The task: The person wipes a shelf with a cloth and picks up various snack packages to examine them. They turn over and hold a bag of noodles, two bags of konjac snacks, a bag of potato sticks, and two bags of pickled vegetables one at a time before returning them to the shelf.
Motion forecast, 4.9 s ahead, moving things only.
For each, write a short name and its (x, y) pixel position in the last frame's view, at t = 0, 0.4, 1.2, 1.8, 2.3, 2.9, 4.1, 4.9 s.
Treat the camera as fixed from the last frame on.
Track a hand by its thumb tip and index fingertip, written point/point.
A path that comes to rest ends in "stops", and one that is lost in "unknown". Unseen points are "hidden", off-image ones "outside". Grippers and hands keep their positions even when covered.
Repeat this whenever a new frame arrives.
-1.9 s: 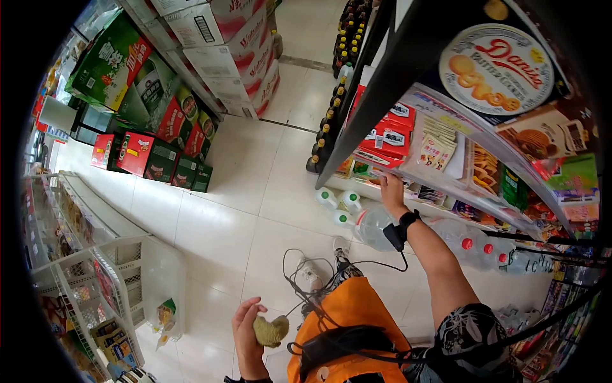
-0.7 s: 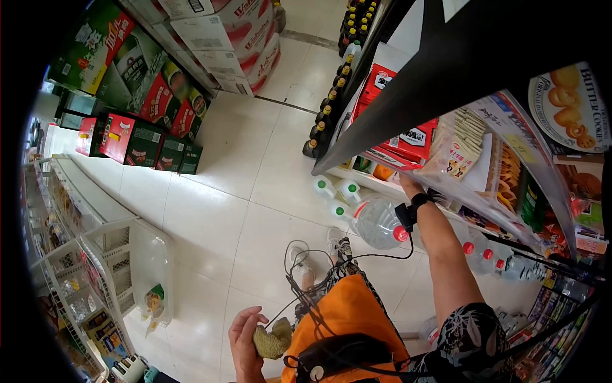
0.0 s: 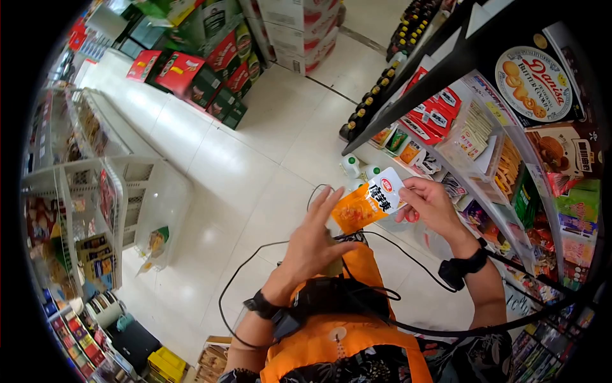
olive green cloth: (332, 267) (326, 291) (299, 296) (302, 296) (311, 271) (308, 276) (323, 249) (347, 246)
orange and white konjac snack packet: (367, 202) (330, 221) (322, 199) (326, 198) (343, 185) (336, 184) (412, 154) (413, 155)
left hand: (349, 240)/(341, 192) (336, 255)/(342, 211) (312, 259)/(333, 243) (313, 256)/(334, 238) (314, 234)/(325, 214) (319, 237)/(332, 214) (316, 224)/(320, 210) (335, 225)/(338, 212)
right hand: (403, 192)/(398, 195) (386, 194)/(373, 180) (354, 185)/(350, 178) (358, 176)/(354, 174) (370, 176)/(366, 179) (365, 169)/(358, 171) (424, 159)/(424, 153) (434, 170)/(439, 170)

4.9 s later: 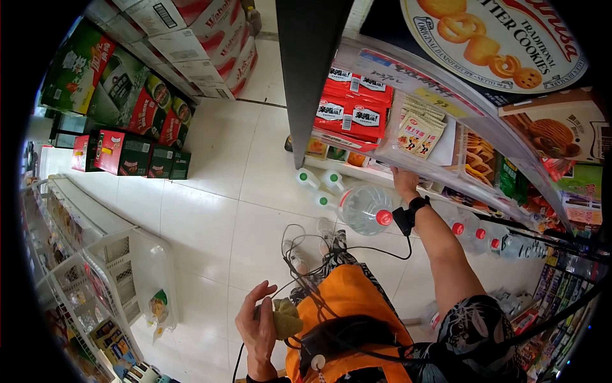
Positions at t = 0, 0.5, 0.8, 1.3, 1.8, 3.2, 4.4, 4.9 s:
olive green cloth: (285, 319) (284, 348) outside outside outside outside (318, 381) (326, 371)
red and white konjac snack packet: hidden (398, 195) (347, 313) outside outside outside (401, 174) hidden
left hand: (266, 301)/(265, 285) (267, 324)/(268, 311) (316, 374)/(289, 353) outside outside outside (285, 360)/(287, 342) (296, 351)/(297, 341)
right hand: (391, 165)/(398, 161) (419, 201)/(416, 201) (399, 304)/(390, 302) outside outside outside (413, 179)/(411, 175) (385, 162)/(387, 159)

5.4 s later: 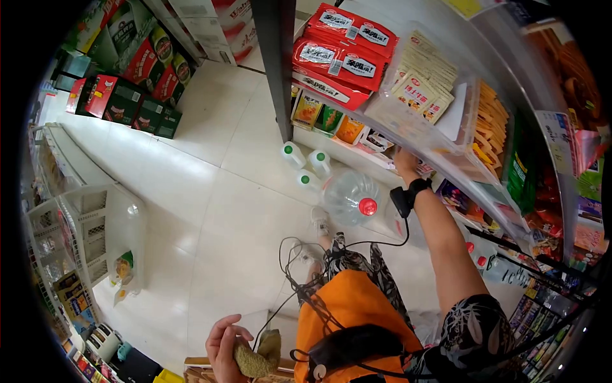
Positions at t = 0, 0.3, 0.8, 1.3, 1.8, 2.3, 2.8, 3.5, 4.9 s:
olive green cloth: (257, 356) (255, 342) (258, 335) (265, 349) outside outside outside outside outside
yellow and white pickled vegetable packet: hidden hidden hidden (405, 163) (381, 300) outside outside outside outside
yellow and white pickled vegetable packet: hidden hidden hidden (411, 167) (406, 295) outside outside outside outside
left hand: (229, 326)/(235, 316) (232, 317)/(238, 306) (237, 310)/(243, 301) (242, 320)/(247, 311) (352, 370)/(316, 340) outside outside outside outside
right hand: (398, 148)/(402, 144) (396, 140)/(400, 133) (404, 137)/(408, 131) (429, 164)/(429, 159) (427, 274)/(421, 260) unknown

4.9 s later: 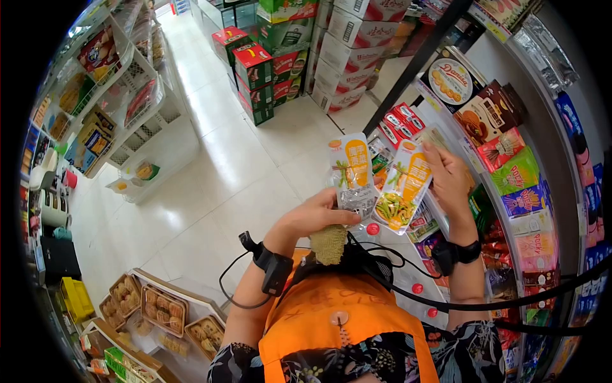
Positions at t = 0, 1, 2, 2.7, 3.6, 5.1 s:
olive green cloth: (328, 243) (350, 247) (339, 246) (341, 240) (344, 236) (339, 232)
yellow and white pickled vegetable packet: (352, 177) (372, 182) (384, 176) (386, 169) (384, 170) (366, 162)
yellow and white pickled vegetable packet: (404, 187) (395, 180) (373, 175) (375, 169) (375, 170) (395, 160)
left hand: (356, 221)/(368, 189) (392, 226)/(371, 180) (371, 222)/(379, 211) (372, 209)/(381, 196) (370, 204)/(379, 199) (359, 197)/(365, 182)
right hand: (428, 144)/(414, 157) (408, 139)/(409, 151) (396, 159)/(392, 151) (396, 156)/(394, 147) (407, 147)/(395, 149) (394, 170)/(385, 147)

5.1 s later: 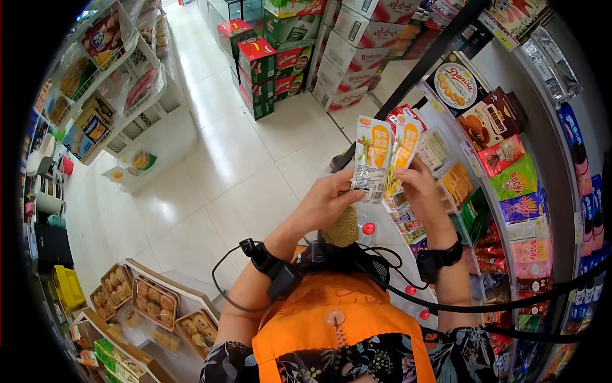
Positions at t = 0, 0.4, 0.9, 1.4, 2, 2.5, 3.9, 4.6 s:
olive green cloth: (341, 228) (341, 230) (340, 233) (339, 232) (339, 229) (339, 233) (354, 235) (354, 235)
yellow and white pickled vegetable packet: (371, 159) (375, 160) (376, 159) (376, 159) (370, 155) (376, 159) (403, 167) (404, 166)
yellow and white pickled vegetable packet: (402, 158) (415, 164) (415, 167) (415, 166) (416, 166) (415, 166) (414, 177) (414, 175)
left hand: (363, 193)/(369, 178) (365, 195)/(375, 176) (361, 197)/(375, 178) (358, 197)/(371, 172) (357, 193)/(369, 168) (362, 198)/(374, 168) (375, 199)/(379, 199) (378, 202)/(384, 199)
right hand: (401, 167)/(391, 145) (430, 165)/(407, 152) (431, 165)/(410, 154) (432, 165)/(413, 153) (418, 162)/(402, 154) (398, 172)/(396, 155) (421, 161)/(393, 143) (424, 156)/(389, 146)

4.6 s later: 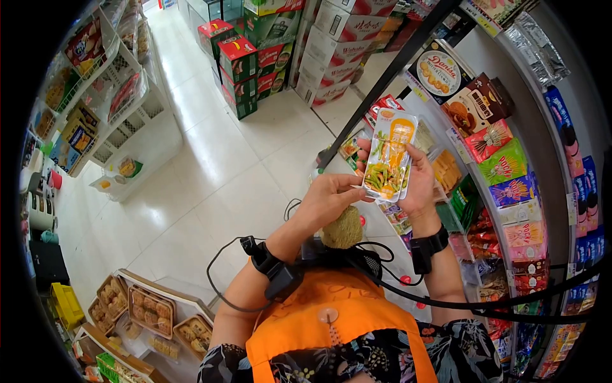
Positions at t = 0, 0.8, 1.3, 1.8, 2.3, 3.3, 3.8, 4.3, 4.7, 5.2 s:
olive green cloth: (342, 228) (338, 224) (312, 219) (317, 206) (324, 204) (343, 198) (347, 197) (355, 203) (364, 212) (357, 208)
yellow and white pickled vegetable packet: (389, 154) (387, 158) (353, 191) (399, 193) hidden hidden hidden hidden hidden hidden
yellow and white pickled vegetable packet: (401, 163) (394, 161) (356, 194) (400, 195) hidden hidden hidden hidden hidden hidden
purple and white pickled vegetable packet: hidden hidden hidden hidden hidden (396, 202) (402, 202) (402, 195) (410, 180) (405, 166)
left hand: (364, 192)/(371, 189) (359, 190)/(359, 192) (321, 189)/(320, 186) (320, 181)/(318, 181) (322, 182)/(319, 184) (341, 179)/(336, 182) (345, 176)/(341, 178) (360, 181)/(360, 180) (380, 184)/(378, 190) (370, 172)/(375, 176)
right hand: (409, 143)/(373, 135) (417, 146)/(380, 132) (364, 193)/(359, 190) (404, 197)/(404, 196) (394, 190)/(395, 192) (397, 205)/(402, 206) (408, 206)/(410, 204) (422, 195)/(414, 194) (436, 171)/(424, 174) (438, 152)/(424, 152)

